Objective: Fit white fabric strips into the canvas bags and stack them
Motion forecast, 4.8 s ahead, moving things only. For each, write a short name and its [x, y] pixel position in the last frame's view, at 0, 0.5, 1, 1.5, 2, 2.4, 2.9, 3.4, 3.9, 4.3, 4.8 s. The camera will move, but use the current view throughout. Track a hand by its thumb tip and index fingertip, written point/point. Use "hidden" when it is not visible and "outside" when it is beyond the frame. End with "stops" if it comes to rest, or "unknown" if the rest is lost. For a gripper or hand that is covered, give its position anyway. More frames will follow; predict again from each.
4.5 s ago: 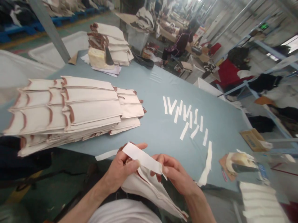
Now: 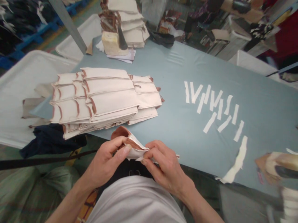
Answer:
cream canvas bag with brown trim: [133, 147] [135, 153] [140, 163] [133, 167] [132, 167] [133, 167] [132, 161] [132, 157] [131, 152] [132, 162] [135, 166]
white fabric strip: [138, 145] [144, 150] [145, 152] [139, 156] [137, 156] [136, 152] [137, 146] [136, 146] [138, 149] [135, 148] [138, 149]
left hand: [131, 145]/[138, 150] [134, 147]/[144, 153] [136, 148]/[144, 153] [131, 155]/[138, 158] [131, 158]/[139, 160] [133, 154]/[139, 161] [134, 150]/[139, 158] [135, 150]/[138, 158] [132, 151]/[137, 158] [131, 151]/[132, 163] [137, 159]/[139, 164]
right hand: [143, 158]/[145, 165] [141, 145]/[148, 154] [142, 148]/[148, 155] [137, 154]/[141, 157] [136, 153]/[138, 157] [138, 150]/[139, 154] [137, 146]/[138, 148] [136, 146]/[138, 148] [135, 147]/[140, 149] [132, 151]/[140, 154] [131, 153]/[144, 152]

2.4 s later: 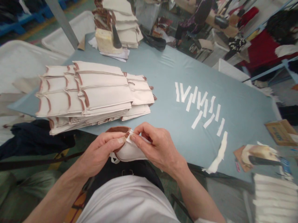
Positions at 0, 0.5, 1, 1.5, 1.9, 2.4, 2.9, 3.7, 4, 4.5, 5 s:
cream canvas bag with brown trim: [128, 151] [126, 146] [126, 143] [125, 139] [126, 148] [129, 150] [131, 147] [133, 154] [141, 153] [154, 164] [169, 172]
white fabric strip: [130, 138] [131, 134] [131, 133] [132, 137] [129, 135] [133, 135] [131, 135] [143, 149] [156, 160] [159, 172] [173, 181]
left hand: [128, 139]/[133, 147] [129, 136]/[133, 144] [129, 137]/[132, 144] [126, 138]/[131, 145] [125, 137]/[126, 148] [131, 143]/[133, 150] [131, 140]/[131, 149] [130, 138]/[129, 150] [140, 142]/[134, 156] [144, 150]/[146, 152] [159, 159]/[157, 164]
right hand: [132, 135]/[133, 140] [131, 133]/[132, 136] [130, 132]/[132, 136] [129, 135]/[134, 138] [127, 137]/[134, 141] [125, 138]/[137, 139] [125, 138]/[138, 138] [130, 129]/[142, 135] [139, 136]/[138, 126] [151, 151]/[167, 151] [163, 162]/[174, 163]

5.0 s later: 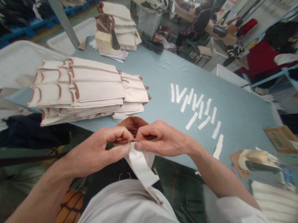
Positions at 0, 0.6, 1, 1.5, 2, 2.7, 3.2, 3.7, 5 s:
cream canvas bag with brown trim: [139, 158] [105, 158] [69, 165] [90, 160] [121, 155] [111, 153] [100, 161] [98, 161] [96, 156]
white fabric strip: [142, 167] [109, 172] [77, 166] [93, 160] [124, 152] [113, 154] [107, 166] [103, 169] [90, 172]
left hand: [131, 146]/[130, 151] [100, 144]/[104, 152] [68, 138]/[79, 144] [82, 135]/[91, 144] [110, 131]/[120, 134] [106, 138]/[119, 136] [94, 137]/[100, 146] [99, 139]/[91, 153] [93, 149]/[66, 164]
right hand: [132, 147]/[146, 151] [93, 152]/[114, 152] [73, 144]/[86, 147] [96, 140]/[108, 141] [124, 136]/[132, 138] [109, 136]/[118, 139] [108, 145]/[110, 149] [99, 150]/[108, 151] [81, 135]/[112, 145]

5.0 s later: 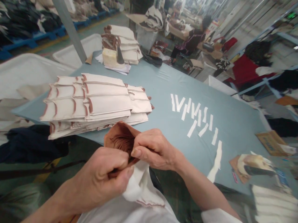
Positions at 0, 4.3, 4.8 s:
right hand: [131, 153]/[142, 159] [139, 144]/[137, 153] [140, 145]/[138, 154]

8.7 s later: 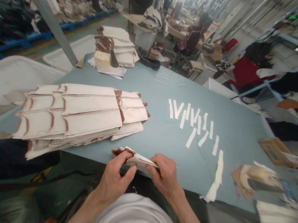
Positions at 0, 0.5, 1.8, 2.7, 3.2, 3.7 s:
cream canvas bag with brown trim: [138, 162] [134, 182] [110, 211] [104, 222] [101, 211] [106, 202]
left hand: [132, 161]/[135, 160] [125, 181]/[125, 191] [109, 216]/outside [103, 214]/outside [100, 203]/outside [103, 200]/[101, 218]
right hand: [148, 162]/[149, 168] [125, 180]/[134, 178] [111, 214]/[121, 216] [108, 211]/[117, 217] [105, 213]/[110, 211] [110, 206]/[113, 203]

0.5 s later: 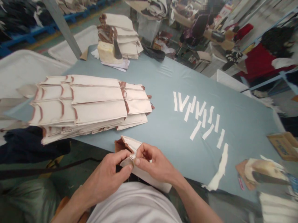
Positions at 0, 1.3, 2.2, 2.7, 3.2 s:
cream canvas bag with brown trim: [140, 164] outside outside outside [104, 210]
left hand: [131, 163]/[131, 171] [119, 187]/[119, 200] [113, 186]/[115, 199] [110, 177]/[107, 194] [113, 175]/[112, 191]
right hand: [131, 161]/[139, 161] [120, 186]/[130, 188] [118, 184]/[125, 189] [114, 186]/[119, 185] [119, 181]/[121, 180]

